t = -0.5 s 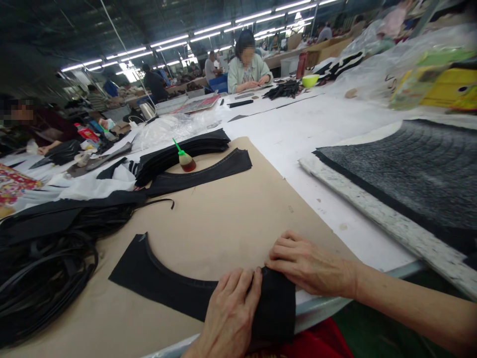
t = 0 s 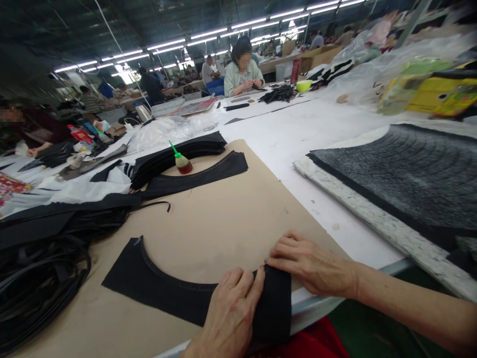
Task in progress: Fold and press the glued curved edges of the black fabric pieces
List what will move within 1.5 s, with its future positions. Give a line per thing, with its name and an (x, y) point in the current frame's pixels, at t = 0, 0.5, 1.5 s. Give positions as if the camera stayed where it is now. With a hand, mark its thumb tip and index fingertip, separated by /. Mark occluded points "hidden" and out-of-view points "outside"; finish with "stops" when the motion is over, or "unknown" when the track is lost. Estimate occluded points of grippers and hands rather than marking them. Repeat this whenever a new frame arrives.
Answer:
left hand: (246, 294)/(265, 268) (249, 292)/(266, 266) (257, 285)/(270, 261)
right hand: (286, 266)/(268, 267) (290, 262)/(277, 263) (291, 268)/(278, 266)

